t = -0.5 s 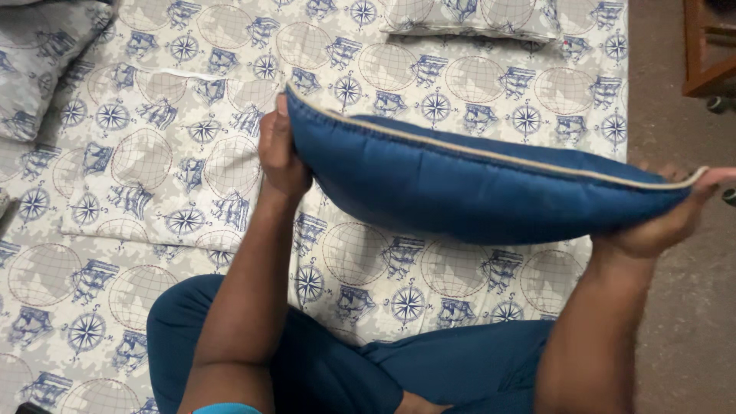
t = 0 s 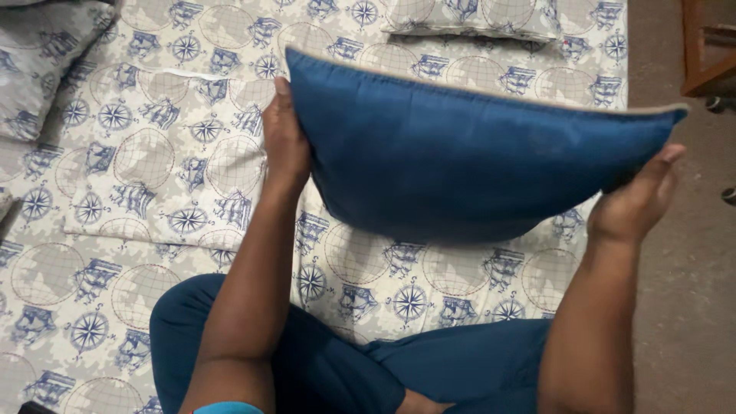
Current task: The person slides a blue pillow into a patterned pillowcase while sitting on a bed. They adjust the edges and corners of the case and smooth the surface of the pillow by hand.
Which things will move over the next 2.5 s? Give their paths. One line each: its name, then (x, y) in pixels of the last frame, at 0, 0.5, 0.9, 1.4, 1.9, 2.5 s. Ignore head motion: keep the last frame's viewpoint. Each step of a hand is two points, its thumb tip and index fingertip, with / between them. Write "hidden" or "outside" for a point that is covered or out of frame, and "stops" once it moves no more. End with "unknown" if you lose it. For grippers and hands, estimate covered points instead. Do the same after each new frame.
blue pillow with beige piping: (466, 153) (466, 140) (463, 144) (466, 142) (458, 137) (459, 137)
left hand: (280, 85)/(322, 97) (290, 100)/(331, 106) (285, 103)/(324, 100) (286, 96)/(331, 102) (279, 101)/(322, 93) (280, 99)/(321, 94)
right hand: (683, 161)/(630, 144) (634, 146)/(600, 112) (624, 143)/(604, 115) (604, 189)/(605, 154) (611, 137)/(595, 112) (597, 171)/(595, 146)

